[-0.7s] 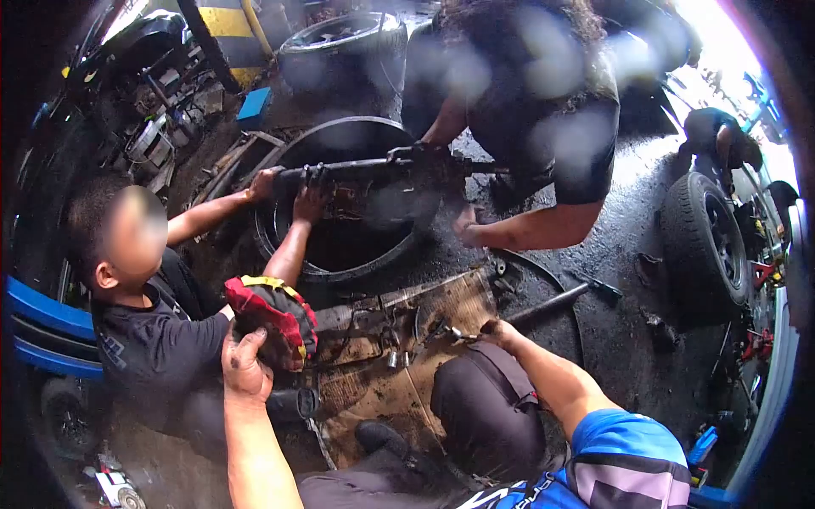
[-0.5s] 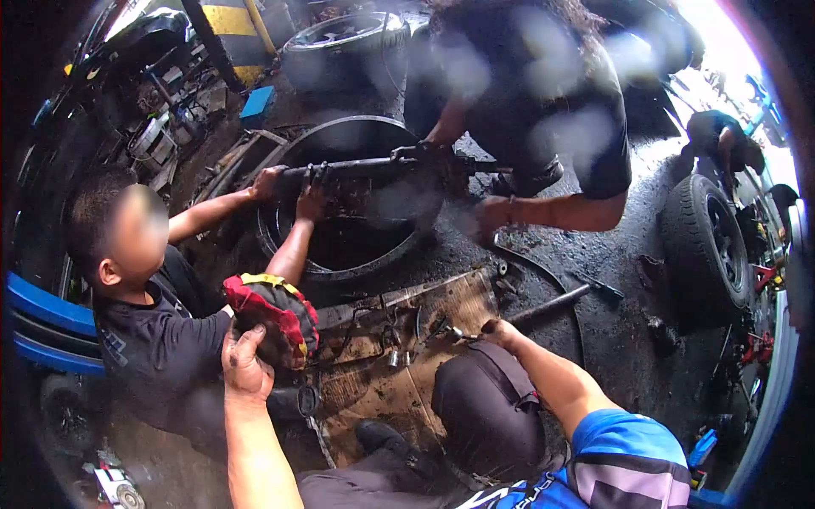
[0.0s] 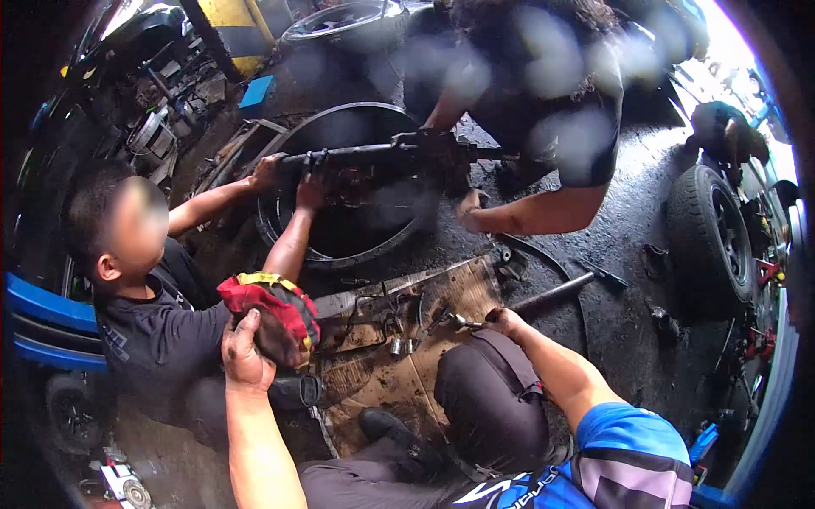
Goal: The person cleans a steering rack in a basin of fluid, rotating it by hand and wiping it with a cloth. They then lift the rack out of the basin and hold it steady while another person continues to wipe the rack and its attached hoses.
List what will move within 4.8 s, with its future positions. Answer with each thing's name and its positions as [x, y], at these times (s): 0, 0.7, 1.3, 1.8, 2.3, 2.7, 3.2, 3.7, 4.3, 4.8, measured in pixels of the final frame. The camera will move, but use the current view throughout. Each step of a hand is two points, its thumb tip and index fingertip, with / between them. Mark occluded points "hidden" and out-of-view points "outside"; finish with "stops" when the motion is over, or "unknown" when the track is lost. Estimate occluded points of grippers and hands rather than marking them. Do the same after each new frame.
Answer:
red, yellow and black cloth: [271, 316] [257, 320] [255, 326] [259, 322] [256, 319] [255, 323] [256, 322] stops
small dark metal bushing: [492, 317] [492, 316] [490, 318] [492, 317] [491, 315] [479, 274] [475, 281] stops
left hand: [255, 312]/[258, 286] [234, 298]/[239, 285] [221, 303]/[236, 291] [226, 302]/[241, 288] [227, 302]/[238, 288] [223, 304]/[237, 289] [220, 310]/[235, 292] [221, 316]/[234, 297] stops
right hand: [482, 323]/[487, 319] [480, 322]/[486, 317] [481, 325]/[485, 319] [481, 325]/[484, 319] [481, 321]/[485, 315] [469, 283]/[474, 273] [464, 288]/[469, 277] [468, 287]/[473, 276] stops

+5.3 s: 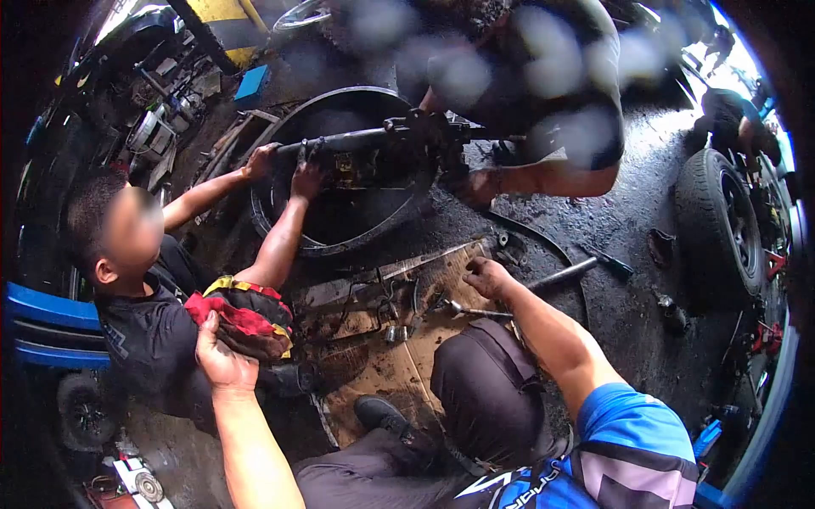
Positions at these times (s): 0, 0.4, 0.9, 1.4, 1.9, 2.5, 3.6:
red, yellow and black cloth: [244, 318] [242, 320] [240, 322] [239, 321] [240, 321] [238, 290] [335, 237]
small dark metal bushing: [474, 267] [473, 263] [473, 259] [473, 261] [474, 260] [487, 275] [499, 262]
left hand: [211, 310]/[220, 293] [209, 314]/[218, 295] [203, 316]/[214, 295] [205, 316]/[217, 294] [206, 315]/[217, 291] [202, 291]/[214, 268] [313, 224]/[329, 210]
right hand: [465, 275]/[471, 265] [462, 271]/[469, 261] [462, 267]/[468, 253] [464, 268]/[471, 255] [465, 267]/[471, 256] [478, 283]/[483, 273] [497, 285]/[499, 273]

